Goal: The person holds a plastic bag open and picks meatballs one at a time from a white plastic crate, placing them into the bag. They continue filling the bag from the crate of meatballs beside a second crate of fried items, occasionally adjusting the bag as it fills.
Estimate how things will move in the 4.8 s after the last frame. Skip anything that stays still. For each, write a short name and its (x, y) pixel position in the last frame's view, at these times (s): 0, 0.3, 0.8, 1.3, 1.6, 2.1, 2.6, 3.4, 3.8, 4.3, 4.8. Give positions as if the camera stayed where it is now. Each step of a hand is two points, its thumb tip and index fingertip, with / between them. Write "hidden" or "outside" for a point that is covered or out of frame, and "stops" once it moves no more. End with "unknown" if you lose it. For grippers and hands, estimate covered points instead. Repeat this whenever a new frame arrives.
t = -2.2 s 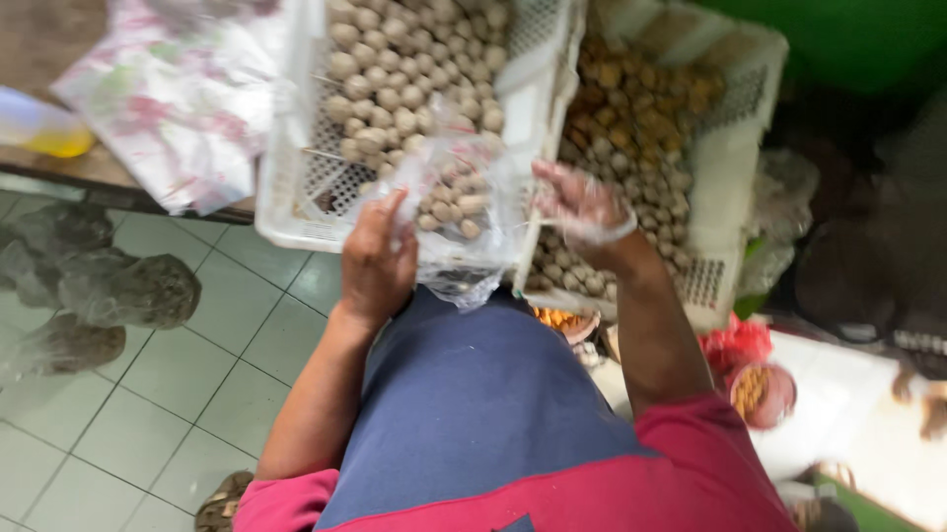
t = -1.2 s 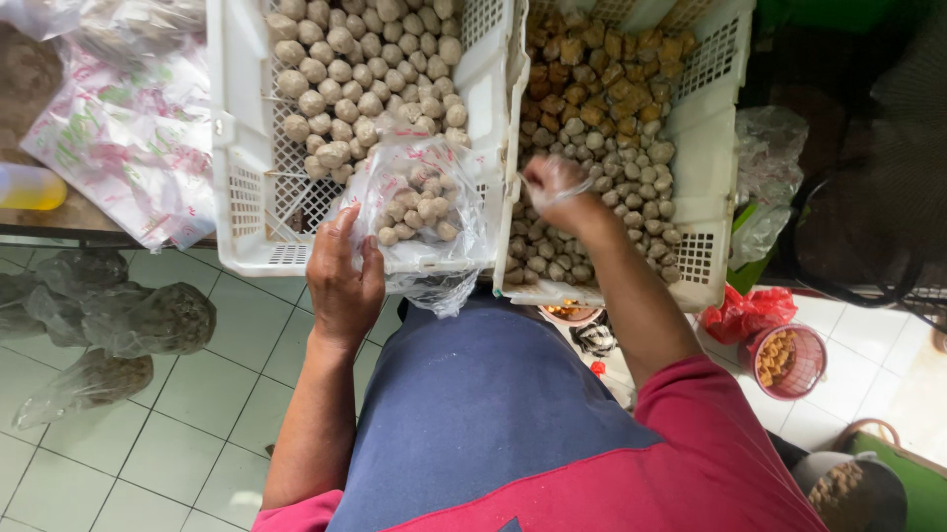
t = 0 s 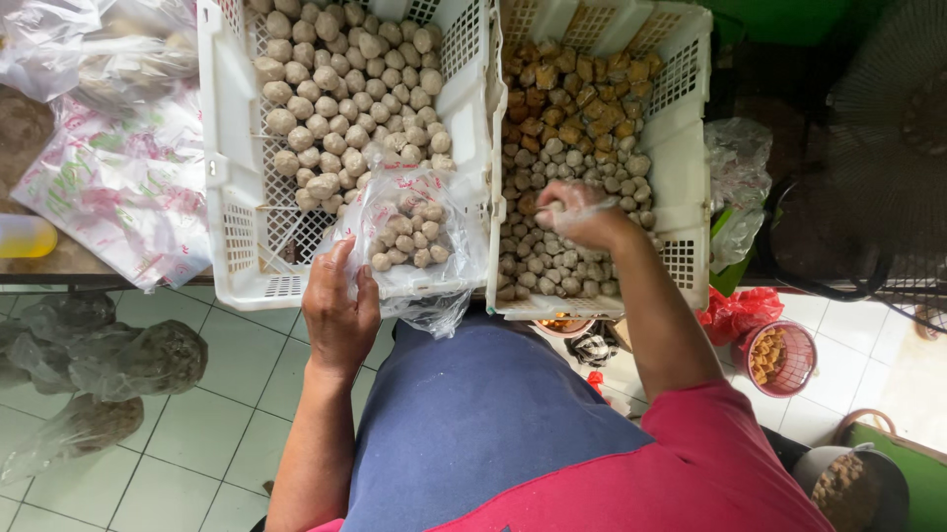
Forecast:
left hand: (362, 268)/(349, 237) (358, 266)/(345, 235) (362, 267)/(347, 238) (353, 268)/(338, 239) (358, 269)/(343, 239) (357, 267)/(342, 237) (361, 266)/(348, 237) (348, 267)/(327, 239) (351, 262)/(331, 233) (366, 261)/(352, 228) (368, 266)/(356, 231)
right hand: (546, 223)/(547, 216) (514, 171)/(509, 164) (502, 220)/(497, 207) (546, 157)/(547, 152) (534, 212)/(530, 202) (510, 184)/(522, 164) (506, 174)/(494, 162) (555, 206)/(545, 200) (515, 221)/(493, 194) (476, 185)/(478, 167) (506, 217)/(499, 194)

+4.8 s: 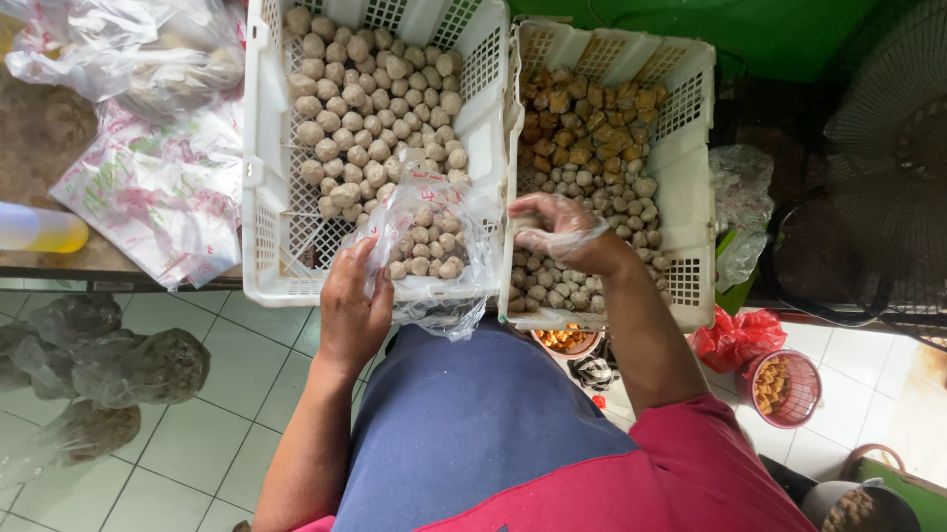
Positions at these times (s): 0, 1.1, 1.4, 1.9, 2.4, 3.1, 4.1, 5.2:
left hand: (384, 273)/(375, 238) (375, 260)/(351, 232) (367, 252)/(359, 231) (372, 255)/(368, 233) (381, 247)/(361, 228) (361, 257)/(347, 238) (372, 255)/(360, 233) (373, 254)/(361, 232)
right hand: (518, 231)/(511, 210) (538, 210)/(539, 204) (539, 234)/(540, 226) (524, 187)/(516, 180) (545, 205)/(541, 207) (536, 197)/(538, 191) (576, 215)/(565, 209) (520, 205)/(510, 189)

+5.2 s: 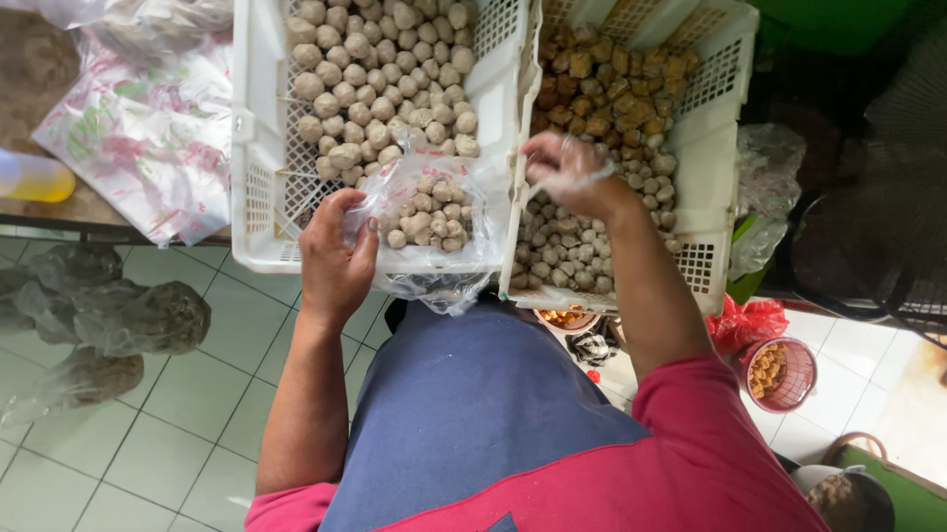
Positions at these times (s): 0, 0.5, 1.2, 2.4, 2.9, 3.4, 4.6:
clear plastic bag with red print: (428, 216) (430, 220) (431, 219) (406, 215) (406, 215) (406, 215) (421, 215)
right hand: (530, 176)/(520, 158) (570, 216)/(562, 207) (548, 183)/(549, 181) (599, 177)/(591, 163) (568, 196)/(564, 186) (556, 184)/(559, 175) (542, 195)/(537, 184)

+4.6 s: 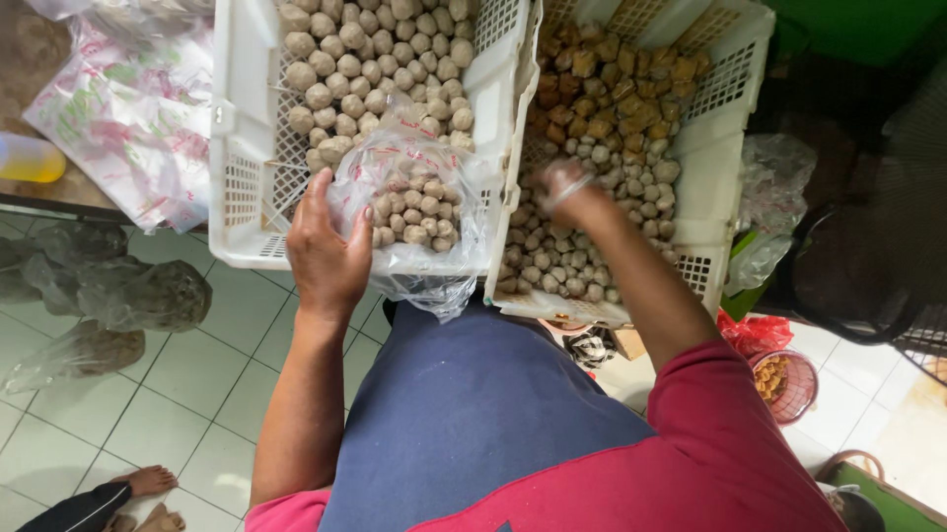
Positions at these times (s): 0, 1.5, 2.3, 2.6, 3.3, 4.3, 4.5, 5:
clear plastic bag with red print: (413, 211) (429, 208) (419, 215) (415, 208) (428, 224) (410, 218) (420, 225) (438, 215)
left hand: (361, 212)/(326, 170) (377, 213)/(369, 172) (363, 203)/(348, 164) (330, 188)/(324, 164) (359, 200)/(362, 199) (359, 185)/(363, 179) (372, 191)/(374, 183) (352, 186)/(364, 151)
right hand: (543, 195)/(538, 183) (564, 200)/(559, 186) (476, 206)/(470, 165) (499, 171)/(497, 145) (556, 226)/(556, 200) (393, 211)/(378, 190) (409, 192)/(408, 165) (509, 222)/(519, 154)

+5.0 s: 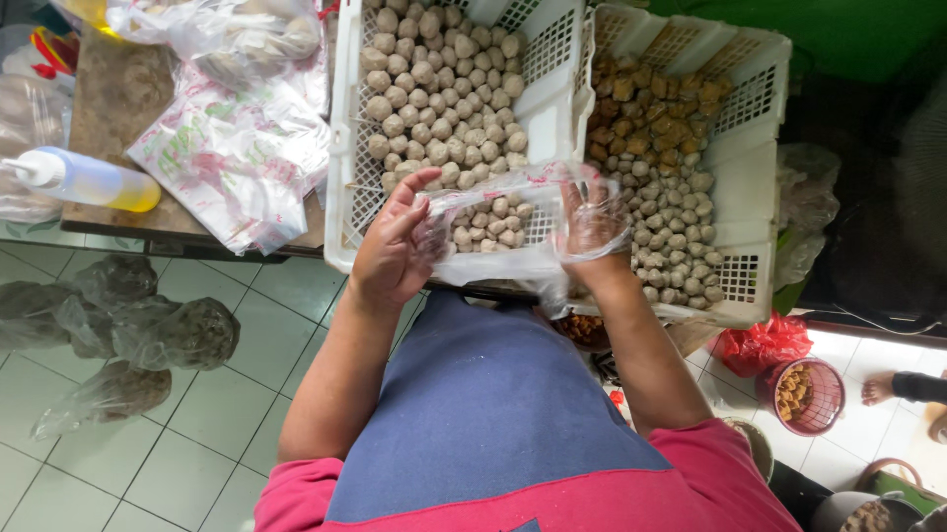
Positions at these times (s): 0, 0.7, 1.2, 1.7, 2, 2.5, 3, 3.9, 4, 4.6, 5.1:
clear plastic bag with red print: (496, 229) (494, 222) (497, 208) (479, 214) (483, 197) (461, 192) (466, 191) (481, 201) (477, 201) (474, 219) (483, 216)
left hand: (428, 202)/(435, 171) (451, 224)/(448, 204) (458, 231)/(446, 194) (439, 235)/(427, 196) (464, 224)/(425, 176) (529, 235)/(537, 197) (541, 244)/(546, 207) (449, 201)/(400, 143) (443, 205)/(394, 148) (428, 240)/(400, 204) (427, 230)/(430, 205)
right hand: (553, 236)/(563, 172) (638, 210)/(635, 201) (621, 200)/(620, 187) (525, 229)/(521, 195) (549, 219)/(555, 201) (540, 270)/(564, 212) (551, 303)/(564, 298) (534, 308)/(557, 301) (535, 305)/(556, 302) (617, 209)/(614, 208) (584, 214)/(571, 191)

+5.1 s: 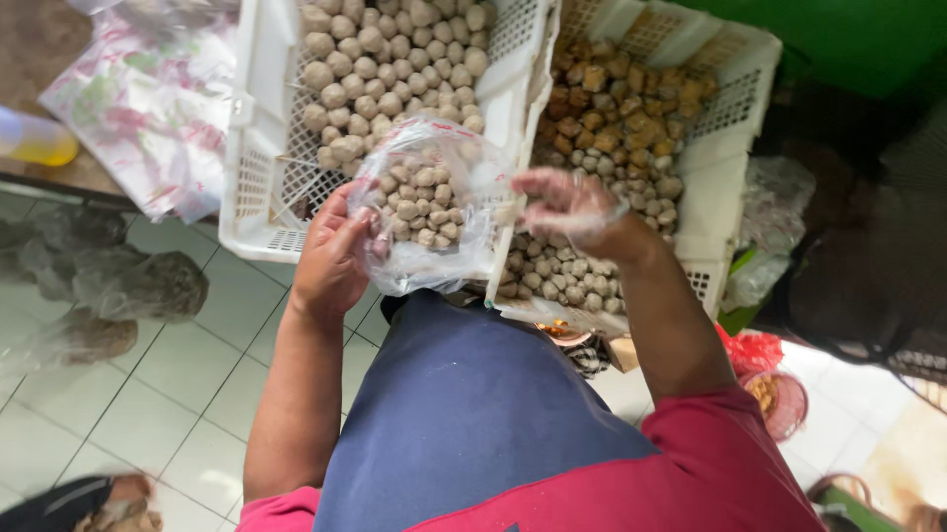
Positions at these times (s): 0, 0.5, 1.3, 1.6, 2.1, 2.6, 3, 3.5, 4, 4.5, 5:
left hand: (366, 214)/(372, 186) (371, 220)/(363, 181) (365, 229)/(358, 186) (360, 230)/(353, 187) (372, 229)/(365, 185) (384, 230)/(383, 185) (381, 229)/(376, 183) (372, 235)/(366, 189) (373, 239)/(366, 192) (374, 239)/(369, 194) (361, 239)/(354, 193)
right hand: (541, 210)/(531, 184) (532, 213)/(530, 204) (591, 185)/(591, 174) (532, 181)/(524, 156) (561, 180)/(564, 173) (557, 210)/(564, 200) (529, 208)/(523, 177) (544, 214)/(542, 202) (549, 185)/(539, 171) (534, 174)/(524, 156) (527, 203)/(525, 196)

